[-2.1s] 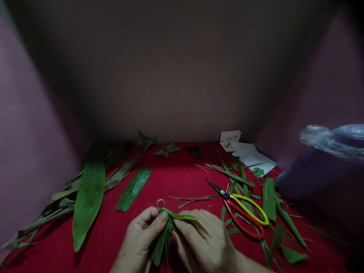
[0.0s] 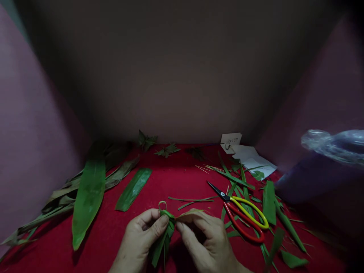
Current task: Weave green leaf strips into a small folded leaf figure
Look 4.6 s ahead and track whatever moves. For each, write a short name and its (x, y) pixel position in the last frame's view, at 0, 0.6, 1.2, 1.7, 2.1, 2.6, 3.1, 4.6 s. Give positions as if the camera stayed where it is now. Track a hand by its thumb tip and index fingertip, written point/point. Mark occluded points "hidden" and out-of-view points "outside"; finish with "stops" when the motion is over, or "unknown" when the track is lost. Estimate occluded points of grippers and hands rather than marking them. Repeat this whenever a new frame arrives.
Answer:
woven green leaf figure: (167, 226) (168, 227) (169, 230) (168, 242) (169, 242) (175, 240) (165, 247) (179, 244)
left hand: (170, 218)/(165, 227) (171, 219)/(167, 224) (173, 225)/(171, 230) (179, 241)/(169, 255) (179, 229)/(174, 254) (178, 232)/(180, 234) (174, 233)/(167, 262) (182, 253)/(178, 251)
right hand: (182, 225)/(175, 227) (179, 222)/(181, 233) (180, 218)/(180, 227) (179, 222)/(179, 234) (178, 219)/(179, 231) (176, 215)/(180, 223) (176, 226)/(177, 235) (177, 224)/(182, 227)

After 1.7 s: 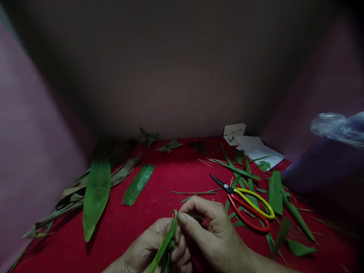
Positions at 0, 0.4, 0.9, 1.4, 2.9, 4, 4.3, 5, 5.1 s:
woven green leaf figure: (171, 234) (171, 233) (178, 231) (167, 238) (181, 235) (177, 231) stops
left hand: (181, 233)/(172, 246) (181, 221)/(176, 245) (181, 224)/(183, 226) (176, 225)/(170, 252) (184, 244)/(181, 242) (178, 230)/(177, 230) (178, 233)/(179, 233) (181, 230)/(178, 231) (181, 231)/(178, 233)
right hand: (181, 215)/(181, 226) (180, 212)/(181, 223) (177, 208)/(183, 216) (177, 218)/(179, 226) (178, 217)/(184, 219) (185, 204)/(180, 212) (180, 211)/(181, 214) (177, 221)/(182, 213) (177, 220)/(182, 213)

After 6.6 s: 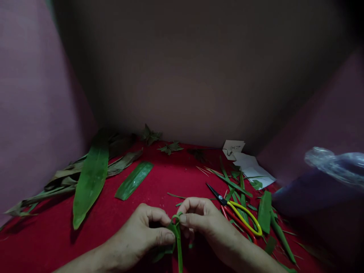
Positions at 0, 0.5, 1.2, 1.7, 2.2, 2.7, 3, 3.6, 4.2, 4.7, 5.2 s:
woven green leaf figure: (176, 233) (176, 241) (174, 231) (170, 215) (172, 216) (158, 230) (158, 236) (160, 237) (165, 228) (168, 213) (171, 220)
left hand: (176, 237)/(177, 238) (179, 251)/(178, 249) (178, 234)/(175, 232) (174, 219)/(172, 213) (174, 216)/(173, 218) (164, 220)/(160, 217) (165, 224)/(155, 225) (164, 229)/(156, 228) (165, 224)/(161, 214) (165, 204)/(171, 199) (171, 208)/(174, 211)
right hand: (180, 220)/(180, 219) (178, 219)/(180, 224) (185, 199)/(176, 209) (174, 216)/(176, 221) (179, 221)/(177, 231) (186, 232)/(175, 236) (184, 240)/(173, 243) (182, 250)/(173, 242) (181, 236)/(174, 215) (174, 236)/(175, 217) (179, 222)/(175, 233)

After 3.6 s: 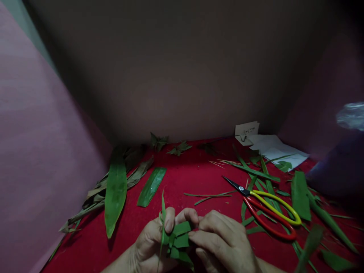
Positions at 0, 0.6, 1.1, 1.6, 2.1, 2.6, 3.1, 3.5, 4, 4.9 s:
woven green leaf figure: (175, 238) (180, 228) (183, 214) (187, 220) (185, 224) (183, 224) (183, 222) (181, 221) (176, 213) (183, 208)
left hand: (178, 230)/(169, 229) (179, 225)/(174, 215) (179, 205)/(183, 200) (183, 209)/(188, 211) (182, 208)/(185, 217) (183, 207)/(183, 216) (181, 208)/(182, 216) (181, 204)/(180, 212) (179, 203)/(178, 213) (182, 210)/(182, 209)
right hand: (199, 249)/(190, 241) (196, 235)/(186, 215) (192, 235)/(189, 217) (195, 221)/(194, 233) (195, 221)/(201, 235) (193, 223)/(199, 235) (192, 225)/(194, 232) (191, 221)/(194, 228) (204, 210)/(197, 204) (204, 212)/(196, 211)

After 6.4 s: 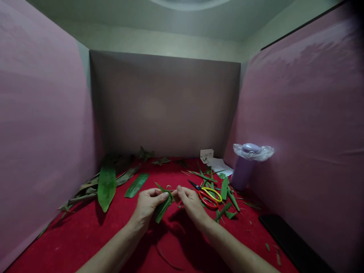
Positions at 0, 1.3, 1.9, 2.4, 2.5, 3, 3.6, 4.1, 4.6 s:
woven green leaf figure: (167, 202) (172, 209) (178, 225) (177, 222) (178, 221) (176, 216) (175, 217) (170, 212) (167, 210)
left hand: (171, 194)/(166, 200) (174, 208)/(175, 207) (180, 226)/(178, 230) (178, 222)/(177, 224) (177, 222)/(177, 222) (175, 215)/(175, 216) (174, 216)/(174, 214) (171, 211)/(170, 206) (168, 206)/(168, 206)
right hand: (179, 185)/(172, 199) (176, 206)/(176, 212) (177, 208)/(179, 214) (179, 203)/(183, 208) (180, 202)/(183, 207) (184, 198)/(185, 204) (185, 196)/(185, 202) (182, 199)/(182, 206) (178, 210)/(178, 216)

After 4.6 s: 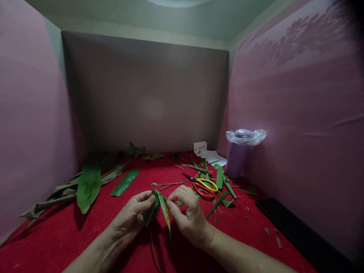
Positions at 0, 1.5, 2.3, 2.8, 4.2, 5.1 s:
woven green leaf figure: (157, 202) (162, 212) (167, 221) (156, 203) (156, 201) (162, 208)
left hand: (158, 198)/(158, 198) (165, 211)/(166, 208) (169, 219)/(170, 219) (160, 199)/(155, 197) (160, 200)/(155, 197) (166, 205)/(161, 206)
right hand: (169, 202)/(170, 208) (165, 199)/(169, 203) (164, 202)/(166, 203) (165, 205)/(168, 211) (165, 211)/(161, 201) (171, 196)/(170, 199)

